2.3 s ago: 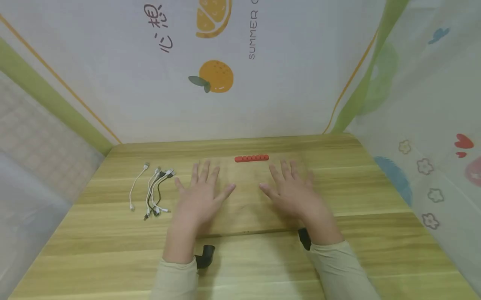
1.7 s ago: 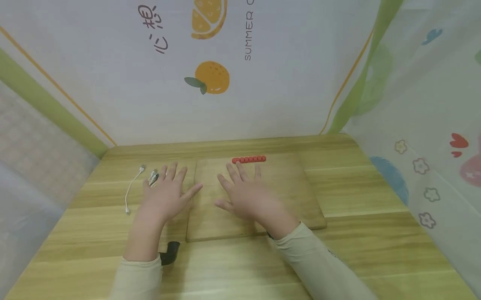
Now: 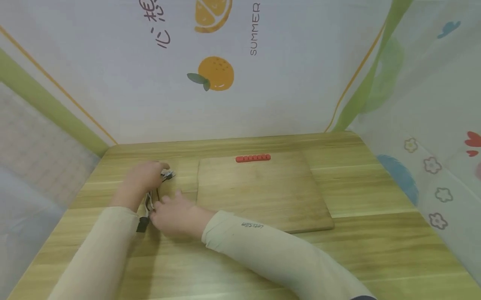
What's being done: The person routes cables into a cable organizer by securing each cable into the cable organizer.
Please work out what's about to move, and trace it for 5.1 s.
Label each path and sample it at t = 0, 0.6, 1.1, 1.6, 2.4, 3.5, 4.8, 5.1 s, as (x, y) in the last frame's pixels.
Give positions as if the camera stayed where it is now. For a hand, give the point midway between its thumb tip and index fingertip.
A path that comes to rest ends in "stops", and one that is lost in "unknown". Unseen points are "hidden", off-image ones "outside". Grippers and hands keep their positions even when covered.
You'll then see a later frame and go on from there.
short black cable: (157, 193) hidden hidden (163, 190) (164, 174) (156, 157) (198, 156) (212, 162)
left hand: (161, 173) (166, 178) (166, 180) (174, 173) (168, 147) (144, 128) (183, 125) (203, 131)
right hand: (151, 222) (161, 218) (164, 218) (162, 215) (162, 206) (176, 181) (207, 182) (218, 189)

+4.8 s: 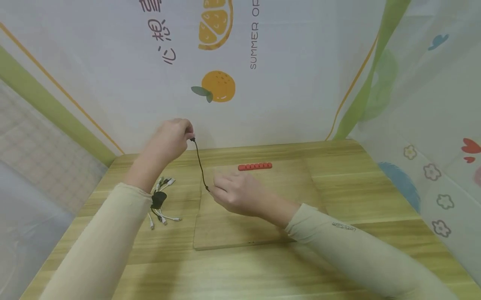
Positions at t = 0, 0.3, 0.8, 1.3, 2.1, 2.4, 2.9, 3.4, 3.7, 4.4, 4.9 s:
short black cable: (201, 164) (214, 170) (232, 177) (244, 177) (247, 179) stops
left hand: (187, 135) (206, 140) (226, 150) (237, 154) (239, 158) (241, 159) (242, 161) (242, 162) stops
right hand: (209, 190) (221, 196) (238, 204) (249, 204) (251, 203) (252, 203) (252, 204) (250, 205) (251, 207) stops

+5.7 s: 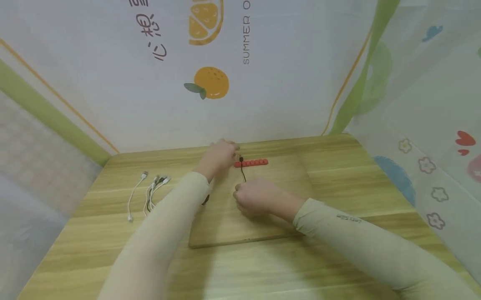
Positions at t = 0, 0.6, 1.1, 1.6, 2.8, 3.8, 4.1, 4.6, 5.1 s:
short white cable: hidden hidden (151, 199) (151, 199) (154, 200) (159, 198) (162, 188) (177, 179) (197, 168)
left hand: (234, 151) (176, 152) (150, 174) (158, 182) (161, 176) (160, 176) (161, 169) (171, 159) (189, 149)
right hand: (238, 203) (203, 205) (180, 213) (173, 220) (174, 227) (165, 230) (171, 219) (186, 203) (205, 196)

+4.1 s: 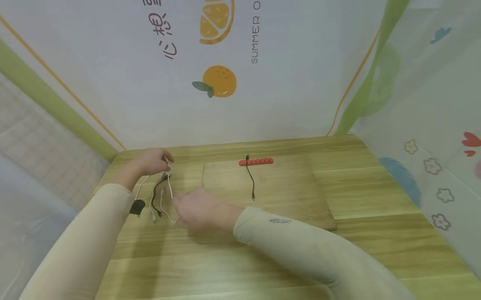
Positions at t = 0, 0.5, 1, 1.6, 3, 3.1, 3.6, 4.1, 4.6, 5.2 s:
short white cable: (170, 184) (184, 175) (204, 165) (226, 159) (255, 165) (254, 165) (253, 169) stops
left hand: (168, 165) (178, 156) (196, 147) (217, 141) (248, 146) (247, 147) (248, 152) stops
right hand: (177, 215) (194, 199) (212, 193) (235, 188) (258, 191) (259, 192) (258, 194) (258, 195) (258, 200) (257, 200)

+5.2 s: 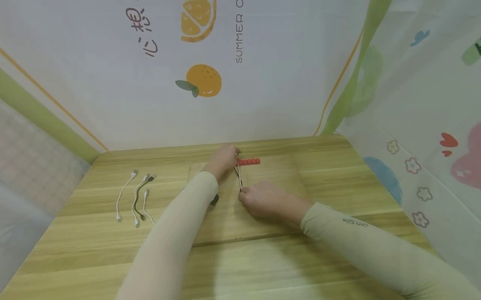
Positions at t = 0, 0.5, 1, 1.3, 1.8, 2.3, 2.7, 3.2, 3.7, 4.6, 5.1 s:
short white cable: (147, 214) (147, 214) (147, 214) (147, 214) (147, 214) (147, 214) (147, 214) (147, 214) (135, 222) (132, 214) (125, 213)
left hand: (236, 155) (231, 167) (230, 167) (231, 166) (222, 160) (202, 161) (184, 164) (156, 179) (139, 195) (146, 185) (154, 179)
right hand: (243, 202) (239, 201) (240, 200) (241, 198) (236, 198) (219, 202) (195, 208) (172, 220) (169, 230) (163, 233) (162, 222)

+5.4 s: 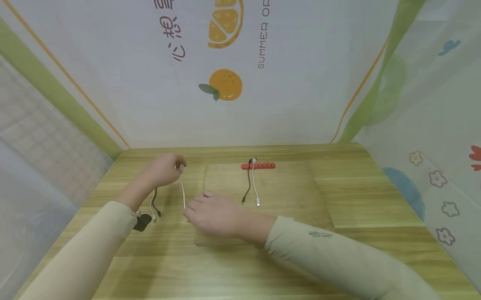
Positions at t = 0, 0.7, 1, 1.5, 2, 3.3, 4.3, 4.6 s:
short white cable: (183, 192) (211, 178) (223, 175) (246, 169) (258, 166) (260, 178) stops
left hand: (180, 169) (203, 151) (216, 148) (243, 144) (256, 140) (254, 159) stops
right hand: (187, 218) (214, 210) (227, 209) (242, 205) (261, 202) (266, 204) (267, 207) (264, 210)

